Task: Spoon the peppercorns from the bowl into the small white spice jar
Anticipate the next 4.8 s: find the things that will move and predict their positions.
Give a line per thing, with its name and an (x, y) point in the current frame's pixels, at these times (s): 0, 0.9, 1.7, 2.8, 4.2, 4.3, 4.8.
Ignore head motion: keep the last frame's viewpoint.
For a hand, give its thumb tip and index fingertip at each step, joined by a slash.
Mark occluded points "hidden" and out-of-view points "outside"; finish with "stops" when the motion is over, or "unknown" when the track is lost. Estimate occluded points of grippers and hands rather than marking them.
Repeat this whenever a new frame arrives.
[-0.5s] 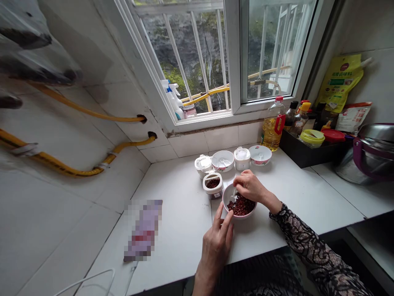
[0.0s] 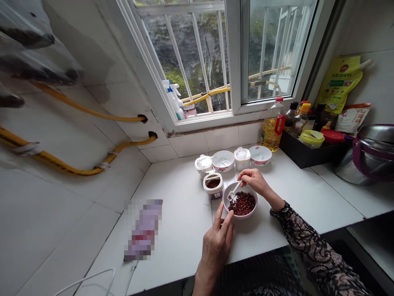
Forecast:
small white plastic spoon: (235, 190) (226, 179) (235, 192) (223, 179) (231, 185) (227, 179) (234, 181)
right hand: (242, 179)/(238, 182) (237, 177)/(230, 179) (240, 181)/(236, 185) (234, 175)/(229, 178) (239, 176)/(236, 177) (237, 172)/(234, 173) (242, 173)/(237, 175)

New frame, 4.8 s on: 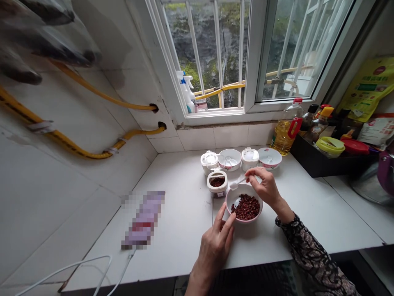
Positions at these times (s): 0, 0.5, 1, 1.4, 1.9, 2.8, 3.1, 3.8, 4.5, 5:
small white plastic spoon: (239, 183) (237, 200) (242, 191) (238, 200) (242, 192) (242, 188) (237, 202) (237, 188) (239, 185) (239, 200)
right hand: (248, 175)/(243, 177) (243, 189)/(239, 193) (249, 181)/(244, 184) (244, 189)/(239, 193) (249, 182)/(245, 182) (249, 178)/(244, 181) (242, 189)/(239, 194) (244, 180)/(242, 180) (248, 179)/(243, 182) (242, 191)/(238, 196)

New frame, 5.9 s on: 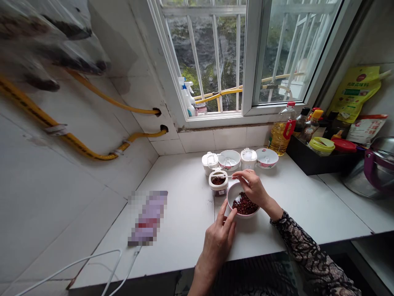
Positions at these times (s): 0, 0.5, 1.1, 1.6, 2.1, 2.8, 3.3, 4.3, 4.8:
small white plastic spoon: (226, 177) (244, 185) (240, 193) (240, 190) (230, 175) (239, 192) (241, 189) (242, 184) (240, 193)
right hand: (238, 177)/(232, 178) (250, 177)/(247, 181) (244, 184)/(240, 189) (246, 181)/(242, 183) (240, 172)/(236, 173) (243, 184)/(239, 188) (248, 179)/(244, 181) (248, 176)/(244, 180) (245, 183)/(241, 187)

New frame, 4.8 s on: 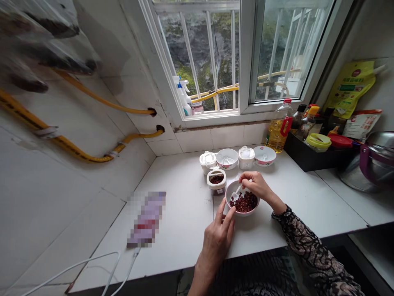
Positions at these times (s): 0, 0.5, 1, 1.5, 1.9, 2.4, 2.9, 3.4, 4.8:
small white plastic spoon: (238, 191) (238, 184) (224, 178) (237, 193) (239, 189) (236, 197) (240, 188) (228, 173) (240, 186)
right hand: (243, 181)/(239, 185) (245, 175)/(242, 176) (234, 177)/(228, 180) (240, 184)/(237, 188) (245, 180)/(242, 181) (240, 187)/(237, 192) (245, 179)/(242, 180) (238, 169)/(236, 170) (247, 178)/(244, 180)

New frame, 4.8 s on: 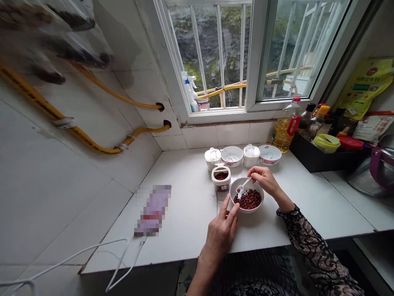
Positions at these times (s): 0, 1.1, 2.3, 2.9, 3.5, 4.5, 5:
small white plastic spoon: (244, 184) (234, 172) (241, 183) (232, 173) (239, 193) (242, 185) (239, 178)
right hand: (252, 176)/(248, 178) (244, 170)/(239, 172) (249, 175)/(246, 176) (242, 171)/(237, 174) (244, 184)/(241, 189) (250, 176)/(246, 178) (247, 173)/(244, 173)

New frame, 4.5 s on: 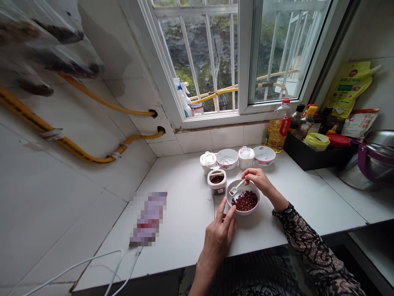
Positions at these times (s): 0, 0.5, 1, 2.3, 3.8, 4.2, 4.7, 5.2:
small white plastic spoon: (238, 187) (234, 180) (228, 175) (239, 190) (235, 179) (236, 196) (240, 187) (229, 172)
right hand: (245, 178)/(242, 179) (242, 174)/(240, 175) (238, 174)/(233, 175) (243, 181)/(240, 186) (243, 172)/(238, 175) (239, 187)/(236, 192) (246, 179)/(243, 180) (239, 169)/(235, 170)

